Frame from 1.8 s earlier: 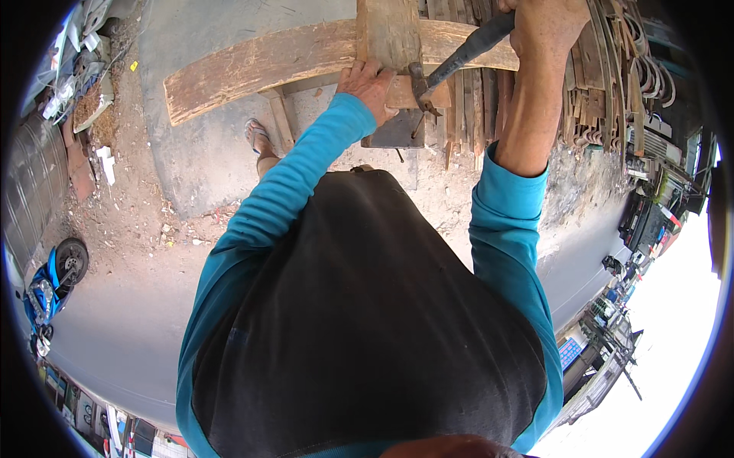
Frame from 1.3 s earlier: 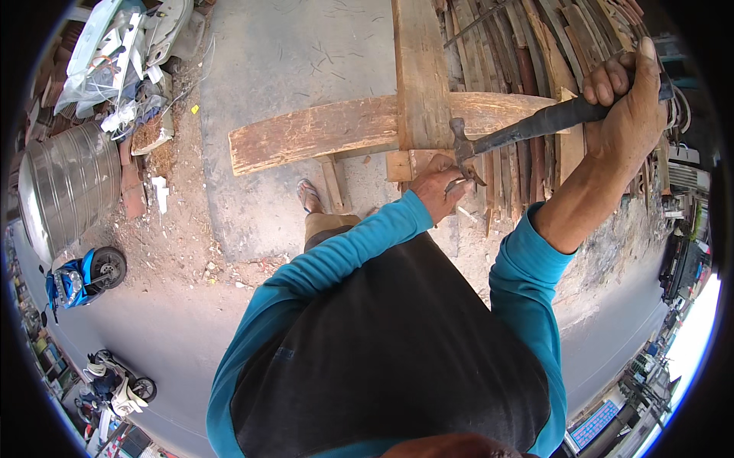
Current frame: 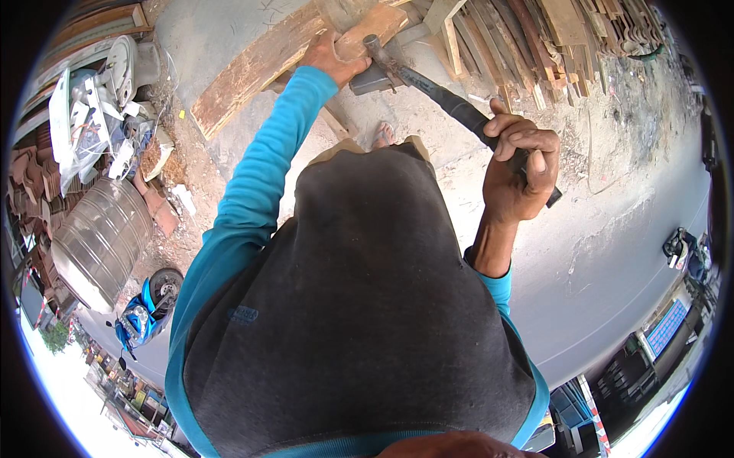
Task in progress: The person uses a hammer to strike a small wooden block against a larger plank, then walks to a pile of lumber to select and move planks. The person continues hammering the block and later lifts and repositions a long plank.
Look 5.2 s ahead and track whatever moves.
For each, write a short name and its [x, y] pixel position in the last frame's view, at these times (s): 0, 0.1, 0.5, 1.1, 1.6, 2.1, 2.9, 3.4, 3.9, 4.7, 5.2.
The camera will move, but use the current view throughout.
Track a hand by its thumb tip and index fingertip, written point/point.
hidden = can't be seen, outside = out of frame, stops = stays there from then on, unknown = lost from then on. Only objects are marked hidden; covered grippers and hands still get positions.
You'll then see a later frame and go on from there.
claw hammer with black handle: [453, 105] [444, 119] [430, 151] [416, 157] [393, 142] [349, 132] [358, 36] [459, 18] outside outside outside
small reddish wooden block: [372, 31] [371, 31] [386, 44] [393, 42] [386, 40] [391, 43] [387, 39] [349, 48] stops
left hand: [366, 64]/[333, 36] [366, 65]/[335, 35] [371, 76]/[352, 35] [375, 70]/[366, 25] [370, 67]/[358, 22] [373, 69]/[368, 31] [377, 70]/[365, 27] [409, 81]/[402, 62] [342, 82]/[340, 86] outside outside
right hand: [535, 158]/[514, 140] [517, 180]/[498, 160] [475, 227]/[467, 214] [489, 246]/[460, 218] [483, 257]/[448, 229] [454, 226]/[424, 200] outside unknown

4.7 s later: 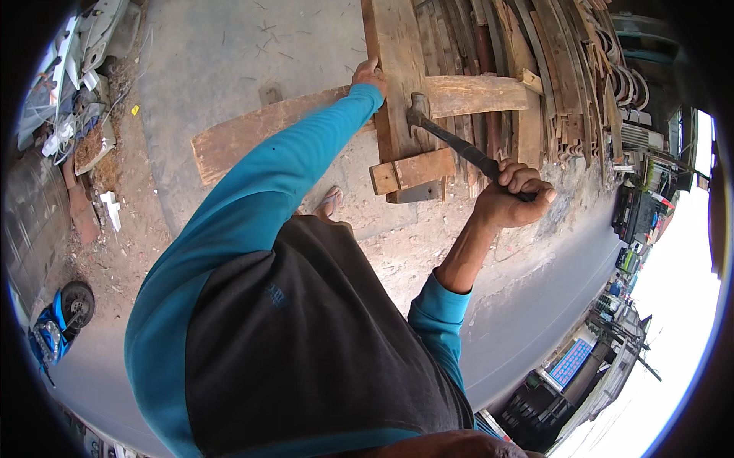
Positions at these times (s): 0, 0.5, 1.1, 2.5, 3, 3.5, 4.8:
claw hammer with black handle: [464, 149] [462, 149] [437, 150] [238, 152] [268, 177] [292, 167] [320, 185]
small reddish wooden block: [413, 171] [413, 171] [406, 176] [217, 141] [239, 133] [234, 137] [234, 137]
left hand: [377, 70]/[374, 60] [388, 87]/[378, 77] [378, 210]/[379, 171] [216, 173]/[216, 135] [225, 160]/[229, 119] [126, 114]/[119, 127] [149, 27]/[146, 34]
right hand: [557, 194]/[524, 194] [553, 204]/[523, 201] [510, 220]/[481, 207] [286, 153]/[277, 162] [311, 247]/[296, 228] [354, 251]/[326, 226] [283, 208]/[280, 212]

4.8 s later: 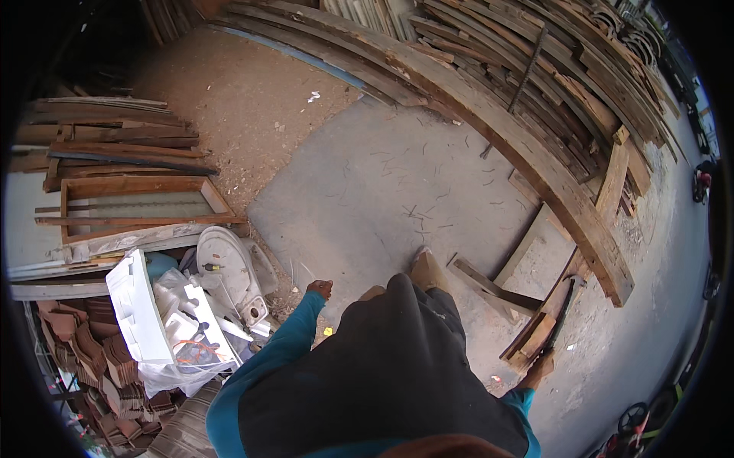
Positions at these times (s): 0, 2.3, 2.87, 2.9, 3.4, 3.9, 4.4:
claw hammer with black handle: [561, 318] [333, 109] [283, 63] [278, 63] [262, 37] [251, 20] [234, 21]
left hand: [328, 278]/[326, 283] [221, 154]/[222, 158] [215, 128]/[217, 133] [213, 123]/[215, 129] [193, 66]/[193, 70] [195, 76]/[196, 78] [186, 52]/[187, 54]
right hand: [550, 347]/[542, 349] [329, 118]/[338, 121] [277, 68]/[283, 70] [273, 67]/[280, 68] [252, 53]/[258, 54] [249, 21]/[252, 21] [231, 21]/[235, 22]

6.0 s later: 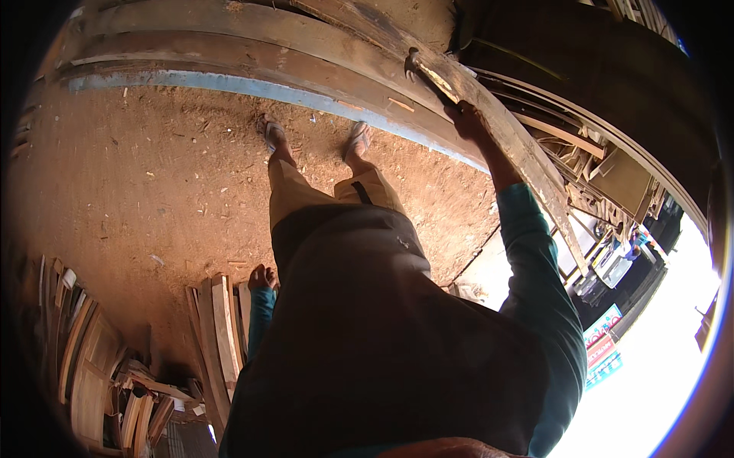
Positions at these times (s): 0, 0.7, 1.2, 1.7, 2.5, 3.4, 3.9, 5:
claw hammer with black handle: [437, 88] [464, 62] [464, 56] [482, 58] [395, 45] [456, 260] [487, 327] [460, 288]
left hand: [270, 264]/[272, 260] [298, 283]/[296, 283] [318, 271]/[314, 270] [319, 274]/[315, 274] [321, 279]/[318, 278] [368, 183]/[376, 183] [401, 221]/[403, 199] [518, 224]/[517, 223]
right hand: [446, 102]/[457, 105] [476, 77]/[479, 69] [478, 70]/[480, 63] [496, 63]/[494, 56] [389, 43]/[393, 41] [481, 270]/[467, 274] [496, 339]/[487, 339] [469, 285]/[463, 288]

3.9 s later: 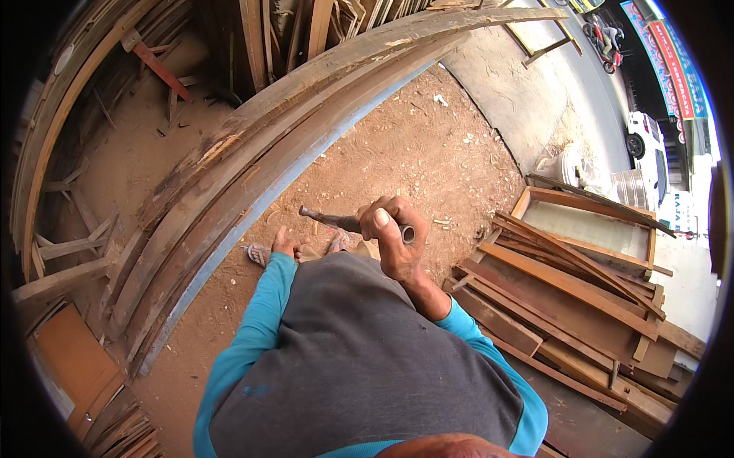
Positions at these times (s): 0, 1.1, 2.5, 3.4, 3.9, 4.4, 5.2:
claw hammer with black handle: [346, 222] [484, 197] [540, 40] outside outside outside outside
long thick wooden plank: [310, 78] [310, 78] [310, 78] [310, 78] [310, 78] [310, 78] [495, 22]
left hand: [295, 241]/[285, 227] [434, 94]/[435, 94] [534, 42]/[534, 51] outside outside outside [511, 41]/[506, 45]
right hand: [381, 213]/[380, 229] [481, 187]/[481, 196] [547, 39]/[548, 39] [533, 61]/[533, 69] [534, 53]/[534, 59] [523, 6]/[522, 9] [510, 18]/[505, 19]

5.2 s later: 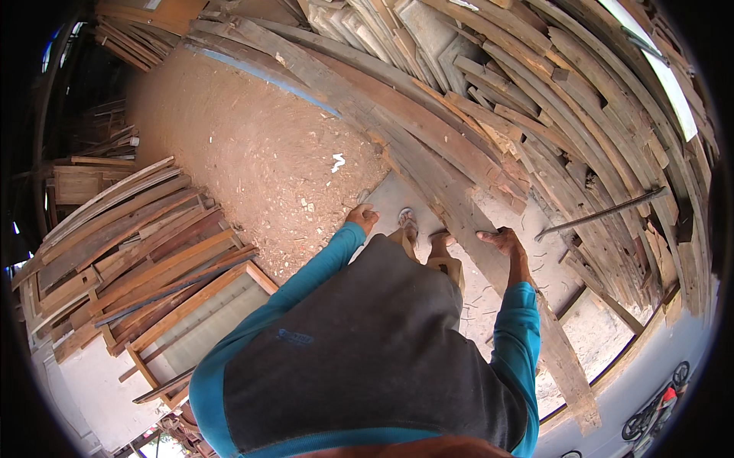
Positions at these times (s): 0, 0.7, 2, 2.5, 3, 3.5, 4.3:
long thick wooden plank: [442, 192] [437, 196] [352, 128] [348, 124] [350, 136] [343, 129] [321, 120]
left hand: [378, 215]/[371, 207] [412, 175]/[390, 182] [380, 135]/[346, 145] [379, 139]/[351, 146] [368, 139]/[345, 144] [369, 143]/[347, 150] [323, 127]/[306, 142]
right hand: [479, 236]/[495, 238] [471, 254]/[499, 239] [461, 270]/[490, 256] [449, 267]/[489, 258] [439, 188]/[439, 211] [431, 190]/[440, 217] [424, 200]/[435, 226]

